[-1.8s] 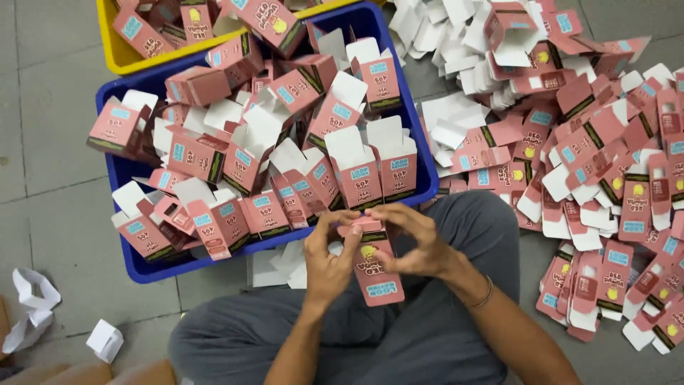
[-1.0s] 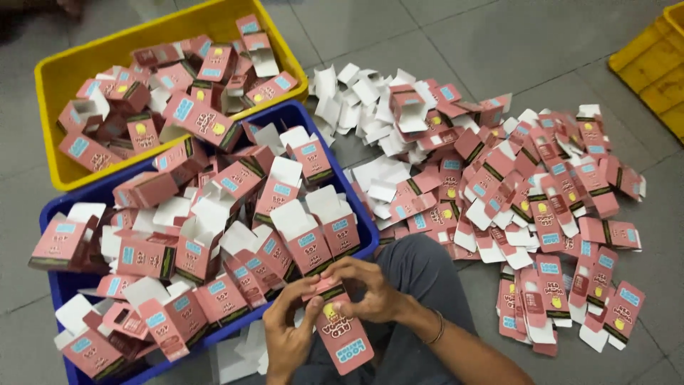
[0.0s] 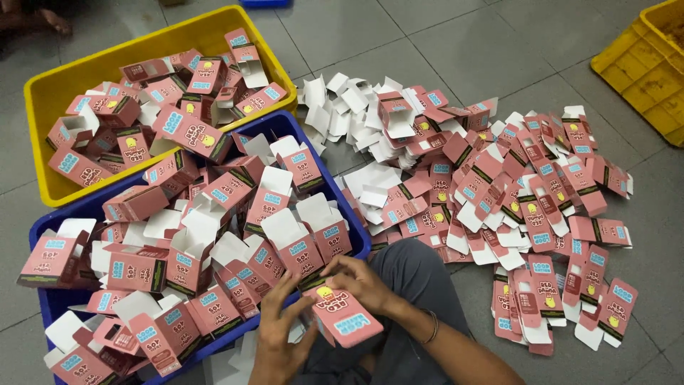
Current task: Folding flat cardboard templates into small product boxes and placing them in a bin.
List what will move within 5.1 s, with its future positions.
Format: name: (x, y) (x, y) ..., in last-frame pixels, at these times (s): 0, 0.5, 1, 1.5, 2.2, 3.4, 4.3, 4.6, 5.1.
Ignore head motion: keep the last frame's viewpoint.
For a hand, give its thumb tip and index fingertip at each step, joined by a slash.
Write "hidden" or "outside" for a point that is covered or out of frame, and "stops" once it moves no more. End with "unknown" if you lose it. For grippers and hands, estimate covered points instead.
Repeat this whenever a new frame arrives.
pink cardboard product box: (340, 310) (324, 276) (352, 247) (344, 256) (342, 255) (330, 259) (318, 317) (313, 328) (320, 321)
white cardboard insert: hidden hidden hidden hidden hidden (280, 314) (277, 300) (284, 294) (293, 290)
left hand: (317, 329)/(315, 299) (326, 320)/(309, 287) (299, 362)/(292, 345) (287, 357)/(280, 339) (281, 361)/(287, 343) (288, 325)/(259, 307) (284, 309)/(268, 297) (296, 304)/(277, 292) (292, 327)/(288, 297)
right hand: (334, 281)/(325, 277) (330, 312)/(323, 279) (348, 273)/(356, 267) (339, 283)/(342, 258) (337, 282)/(338, 259) (328, 294)/(329, 264) (331, 348)/(307, 302) (332, 359)/(301, 310) (338, 349)/(323, 321)

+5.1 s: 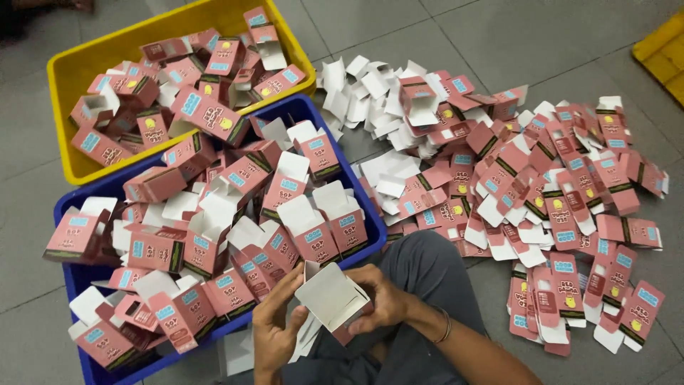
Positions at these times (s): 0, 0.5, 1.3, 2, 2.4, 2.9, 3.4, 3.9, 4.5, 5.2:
pink cardboard product box: (336, 303) (339, 304) (344, 258) (342, 288) (335, 276) (340, 270) (333, 270) (328, 271) (326, 275) (219, 142)
white cardboard insert: (310, 272) (296, 290) (263, 289) (319, 300) (338, 282) (336, 278) (330, 274) hidden hidden hidden
left hand: (308, 306)/(305, 277) (302, 296)/(297, 277) (255, 306)/(248, 287) (331, 321)/(318, 282) (350, 303)/(335, 267) (357, 295)/(345, 265) (347, 301)/(339, 281) (325, 306)/(309, 280) (322, 312)/(300, 279) (273, 228)/(248, 215)
right hand: (353, 332)/(339, 303) (356, 333)/(340, 303) (347, 294)/(343, 253) (338, 314)/(332, 277) (341, 310)/(340, 273) (345, 306)/(343, 266) (341, 303)/(342, 270) (339, 307)/(330, 271) (341, 312)/(328, 267) (365, 252)/(366, 227)

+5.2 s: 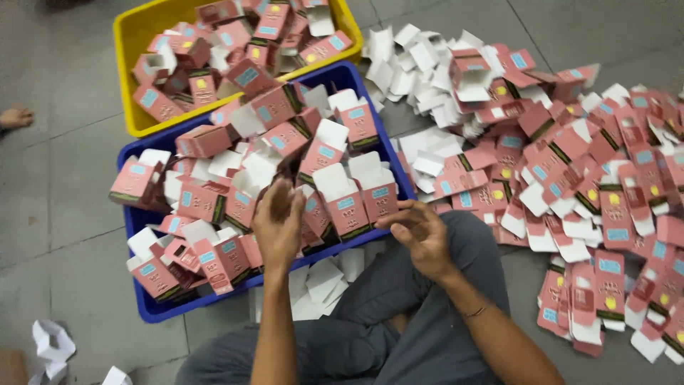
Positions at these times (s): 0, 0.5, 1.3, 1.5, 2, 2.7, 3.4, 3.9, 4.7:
pink cardboard product box: (555, 156) (554, 154) (552, 136) (525, 131) (377, 220) (345, 221) (361, 246) (367, 271) (374, 267)
left hand: (308, 195)/(286, 181) (384, 309)/(383, 299) (384, 298)/(380, 283) (389, 282)/(383, 258) (390, 268)/(365, 195) (385, 245)/(332, 205) (365, 270)/(354, 255) (352, 274)/(343, 261) (357, 257)/(356, 245)
right hand: (396, 228)/(400, 204) (531, 189)/(577, 142) (520, 178)/(578, 114) (489, 180)/(550, 108) (390, 276)/(389, 190) (367, 257)/(383, 205) (382, 260)/(375, 238) (377, 268)/(366, 241) (376, 269)/(370, 239)

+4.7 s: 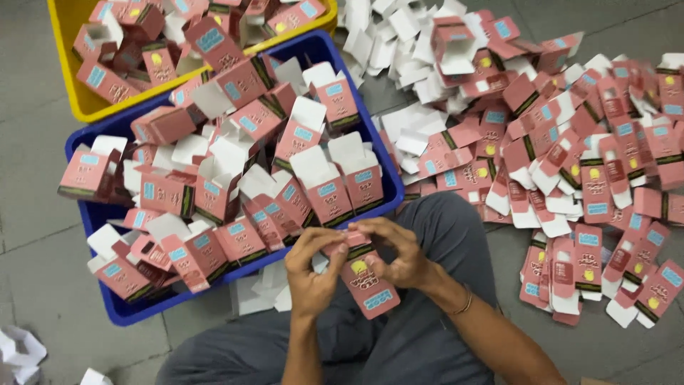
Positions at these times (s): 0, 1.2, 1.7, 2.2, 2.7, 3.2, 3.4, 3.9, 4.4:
pink cardboard product box: (364, 274) (368, 285) (368, 288) (375, 287) (366, 281) (368, 286) (373, 285) (368, 280) (381, 266)
left hand: (345, 250)/(344, 237) (358, 257)/(359, 245) (356, 256)/(356, 244) (360, 261)/(358, 242) (360, 258)/(353, 236) (363, 267)/(354, 244) (363, 265)/(353, 244) (355, 266)/(341, 230) (355, 286)/(350, 255)
right hand: (365, 259)/(358, 229) (366, 262)/(364, 242) (365, 262)/(364, 242) (370, 256)/(367, 239) (358, 260)/(362, 232) (361, 256)/(367, 245) (362, 253)/(367, 242) (365, 247)/(364, 224) (374, 234)/(363, 238)

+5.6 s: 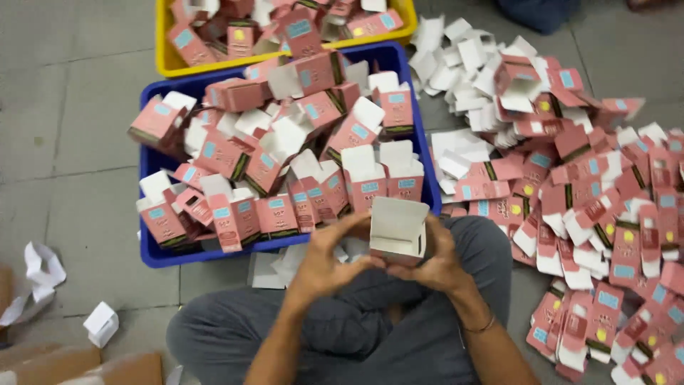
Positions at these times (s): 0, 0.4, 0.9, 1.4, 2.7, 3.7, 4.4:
pink cardboard product box: (399, 232) (433, 212) (408, 225) (446, 247) (419, 277) stops
white cardboard insert: hidden (326, 260) (330, 260) (328, 263) (380, 267) (385, 251) (368, 265)
left hand: (382, 258)/(372, 209) (331, 282)/(330, 266) (334, 281)/(325, 262) (330, 291)/(319, 252) (385, 299)/(377, 243) (383, 287)/(358, 223) (355, 263)/(357, 243)
right hand: (384, 268)/(409, 214) (409, 241)/(427, 220) (388, 255)/(403, 229) (435, 287)/(459, 240) (410, 258)/(368, 260) (395, 249)/(380, 250) (380, 258)/(371, 237)

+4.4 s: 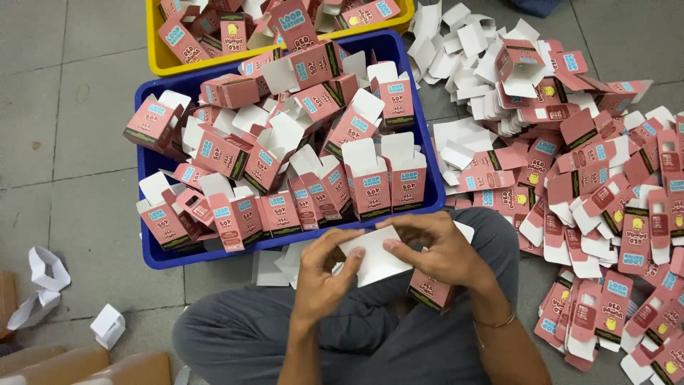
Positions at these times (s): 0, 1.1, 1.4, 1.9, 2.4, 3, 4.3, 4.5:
pink cardboard product box: (434, 278) (434, 278) (434, 278) (429, 266) (394, 243) (401, 232) (416, 227) (412, 223)
white cardboard insert: (376, 256) (377, 246) (365, 246) (365, 246) (374, 242) (401, 240) (410, 236) (416, 231)
left hand: (362, 254)/(363, 233) (375, 285)/(363, 225) (366, 273)/(342, 216) (362, 276)/(349, 216) (381, 264)/(371, 217) (401, 242)/(406, 221) (421, 269)/(416, 240) (401, 267)/(383, 214)
right hand: (388, 247)/(378, 226) (397, 233)/(387, 217) (440, 247)/(448, 213) (414, 296)/(455, 252) (388, 262)/(397, 228) (386, 251)/(398, 215) (398, 243)/(414, 220) (396, 260)/(417, 218)

